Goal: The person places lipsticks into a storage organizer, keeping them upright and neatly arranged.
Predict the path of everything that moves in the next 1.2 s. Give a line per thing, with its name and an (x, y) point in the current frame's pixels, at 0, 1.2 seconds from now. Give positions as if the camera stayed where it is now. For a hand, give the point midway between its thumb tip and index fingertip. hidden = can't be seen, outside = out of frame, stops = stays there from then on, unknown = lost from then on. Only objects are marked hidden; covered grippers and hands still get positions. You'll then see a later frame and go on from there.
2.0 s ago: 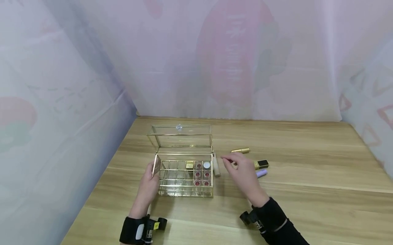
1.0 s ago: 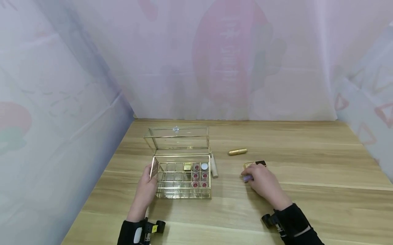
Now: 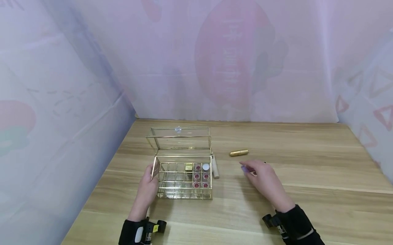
lavender lipstick tube: (246, 170) (224, 162)
right hand: (237, 167) (220, 158)

